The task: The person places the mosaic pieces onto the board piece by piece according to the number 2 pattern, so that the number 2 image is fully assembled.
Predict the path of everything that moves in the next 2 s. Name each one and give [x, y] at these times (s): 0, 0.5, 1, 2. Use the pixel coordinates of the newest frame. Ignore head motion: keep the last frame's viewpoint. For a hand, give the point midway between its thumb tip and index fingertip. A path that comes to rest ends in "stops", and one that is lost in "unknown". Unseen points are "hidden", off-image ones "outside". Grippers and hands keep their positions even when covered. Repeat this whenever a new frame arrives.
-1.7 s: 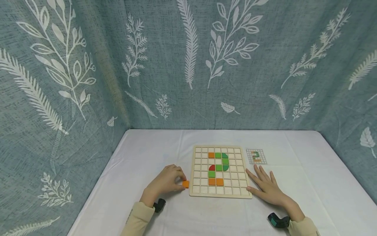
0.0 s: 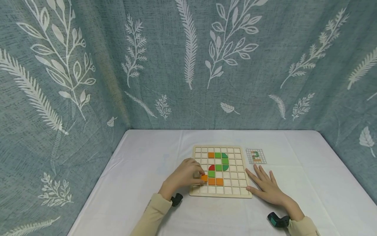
orange square mosaic tile: [204, 178] [213, 179] [220, 180] [227, 182]
left hand: [196, 178] [205, 178] [212, 179] [218, 181]

